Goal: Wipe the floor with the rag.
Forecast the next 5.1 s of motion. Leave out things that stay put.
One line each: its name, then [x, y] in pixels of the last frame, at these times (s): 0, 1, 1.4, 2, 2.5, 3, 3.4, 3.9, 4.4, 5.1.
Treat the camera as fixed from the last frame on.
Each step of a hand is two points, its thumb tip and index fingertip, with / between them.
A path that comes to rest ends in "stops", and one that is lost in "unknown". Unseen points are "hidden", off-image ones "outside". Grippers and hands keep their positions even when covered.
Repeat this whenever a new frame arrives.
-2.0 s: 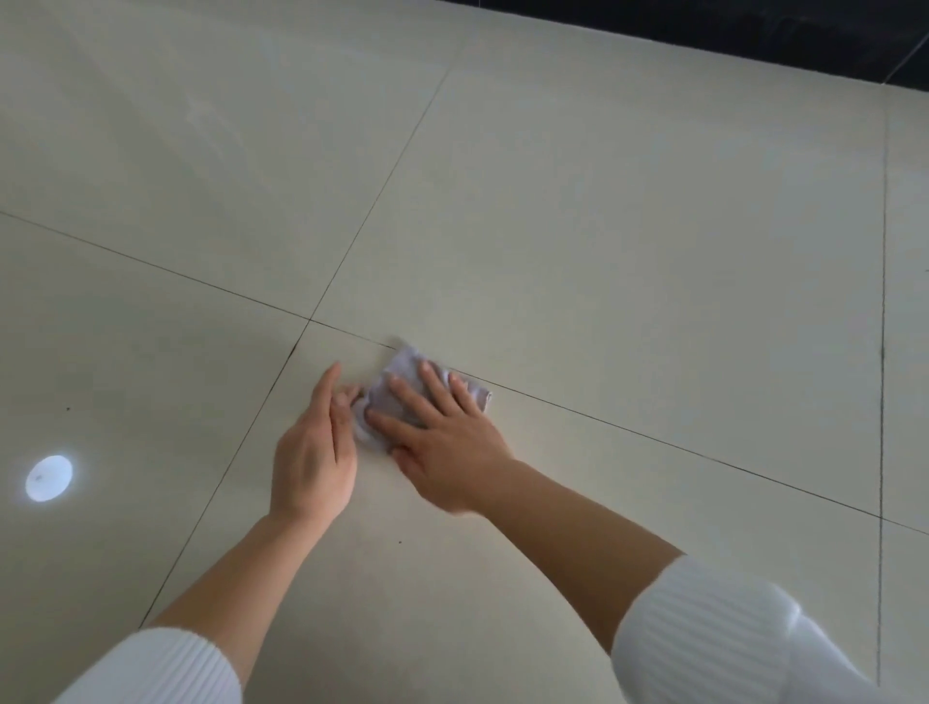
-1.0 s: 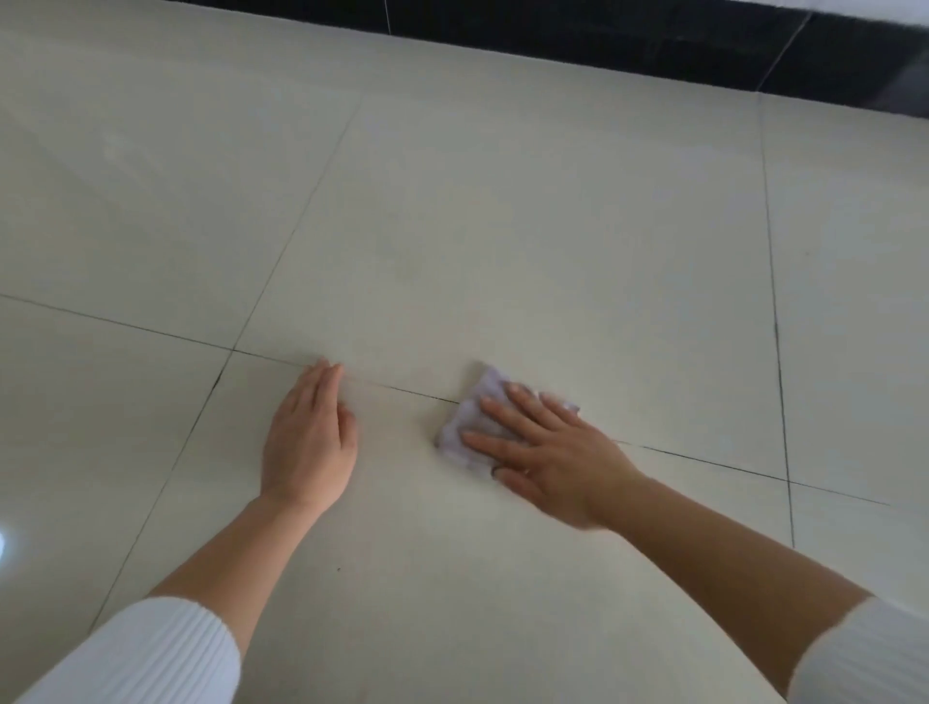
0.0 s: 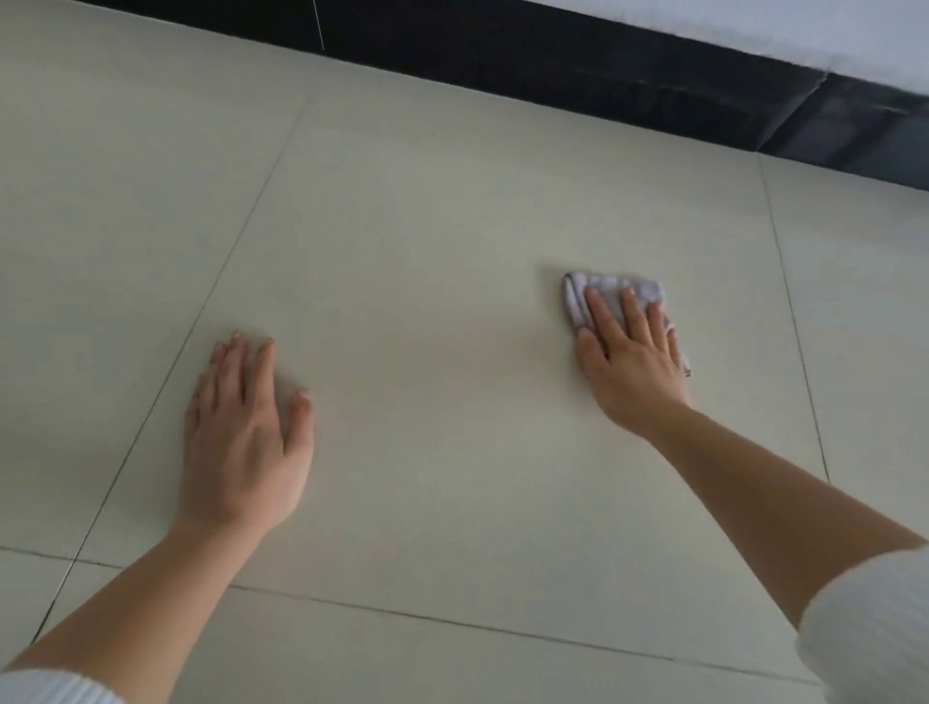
gray folded rag: [621, 316] [463, 231] [340, 243] [327, 183] [507, 283] [126, 429] [129, 409] [6, 491] [181, 559] outside
left hand: [297, 392]/[259, 349] [297, 396]/[265, 354] [304, 399]/[271, 352] [301, 398]/[271, 355] [291, 392]/[269, 343] outside outside outside outside outside
right hand: [582, 329]/[591, 286] [430, 246]/[437, 206] [319, 270]/[298, 242] [304, 201]/[287, 168] [471, 295]/[477, 255] [91, 483]/[110, 421] [92, 428]/[112, 362] outside/[9, 442] [132, 545]/[197, 487] outside/[216, 650]

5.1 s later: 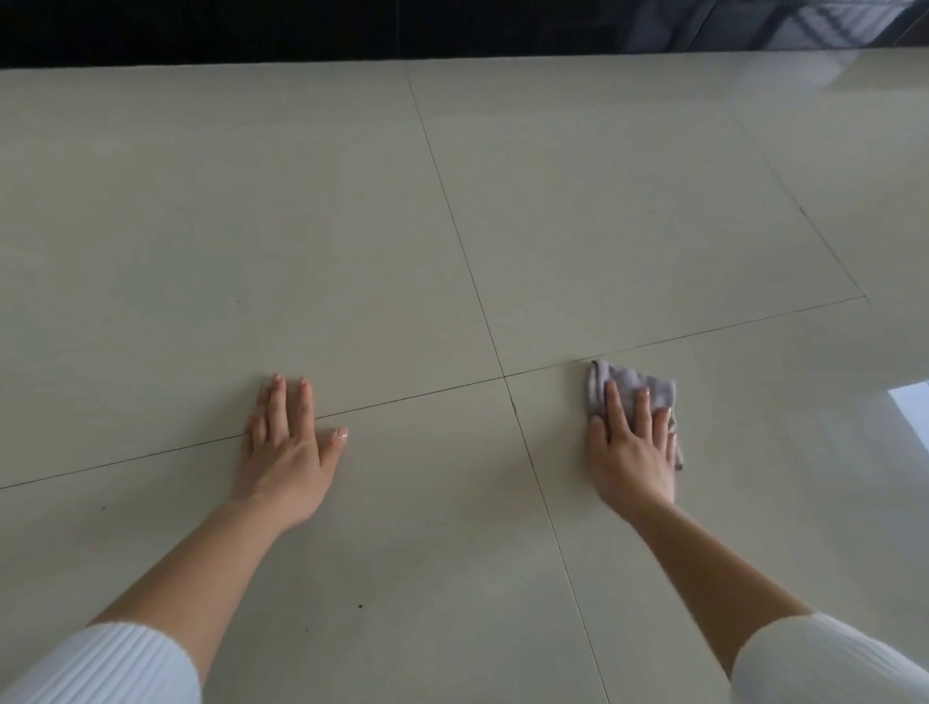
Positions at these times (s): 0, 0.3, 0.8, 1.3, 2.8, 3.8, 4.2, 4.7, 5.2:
gray folded rag: [633, 408] [400, 520] [478, 317] [389, 289] [210, 243] [427, 361] [271, 586] [386, 381] [134, 526]
left hand: [337, 423]/[297, 375] [337, 419]/[298, 372] [254, 409]/[211, 370] [185, 360]/[157, 338] [179, 350]/[158, 326] [126, 580]/[74, 530] [133, 578]/[76, 529] [85, 557]/[16, 521] outside
right hand: [596, 416]/[611, 376] [393, 590]/[368, 536] [442, 331]/[448, 294] [370, 318]/[362, 279] [216, 263]/[194, 242] [412, 391]/[398, 350] [263, 642]/[215, 616] [348, 405]/[348, 358] [127, 566]/[120, 557]

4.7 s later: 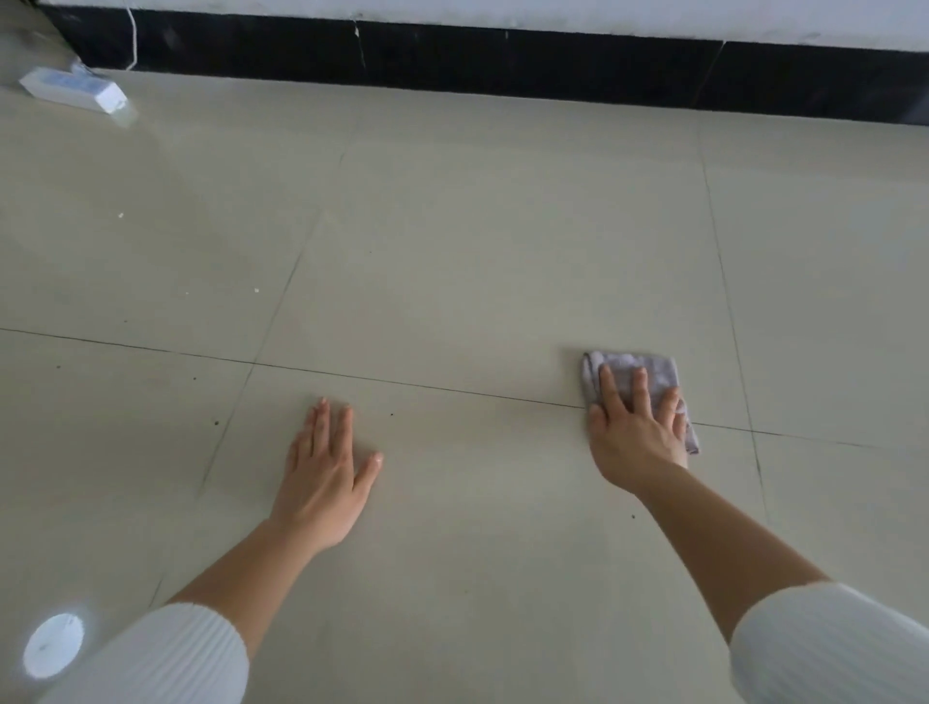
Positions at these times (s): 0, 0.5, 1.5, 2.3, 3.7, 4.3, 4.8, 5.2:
gray folded rag: [636, 393] [409, 436] [400, 243] [394, 485] [886, 556] [537, 493] [684, 498] [749, 181]
left hand: [376, 445]/[340, 400] [321, 388]/[296, 358] [339, 341]/[310, 309] [350, 387]/[319, 352] [472, 466]/[446, 422] [455, 480]/[436, 435] [473, 467]/[448, 417] [321, 294]/[373, 385]
right hand: [594, 402]/[601, 361] [405, 463]/[389, 456] [382, 263]/[372, 236] [391, 528]/[354, 505] [833, 559]/[850, 513] [537, 537]/[506, 482] [689, 475]/[668, 488] [799, 189]/[685, 129]

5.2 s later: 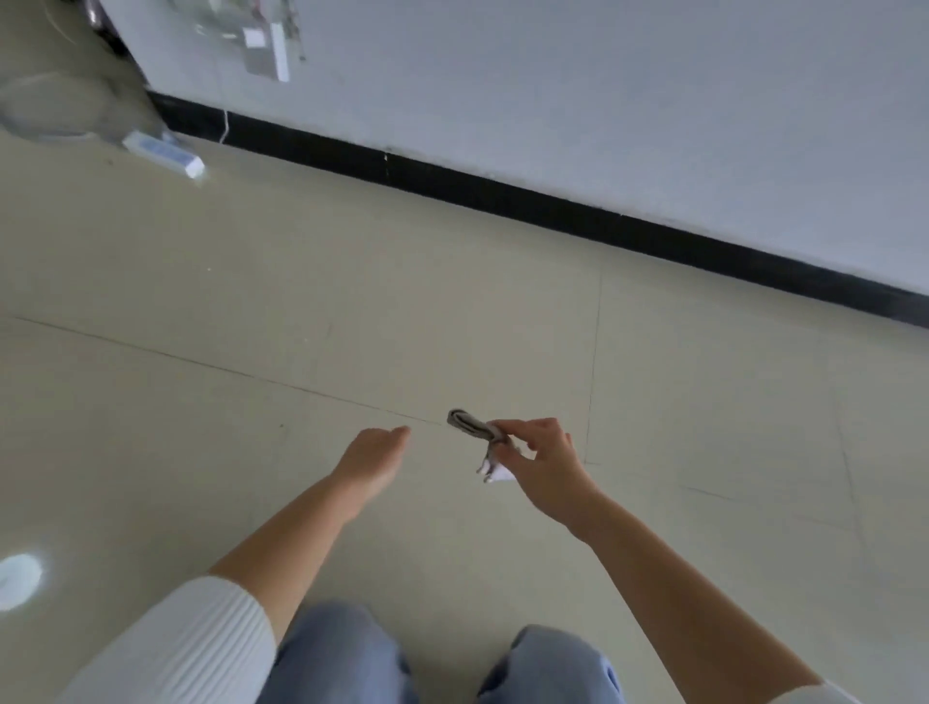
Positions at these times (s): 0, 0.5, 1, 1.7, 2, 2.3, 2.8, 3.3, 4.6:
gray folded rag: [485, 443] hidden hidden hidden hidden hidden hidden hidden outside

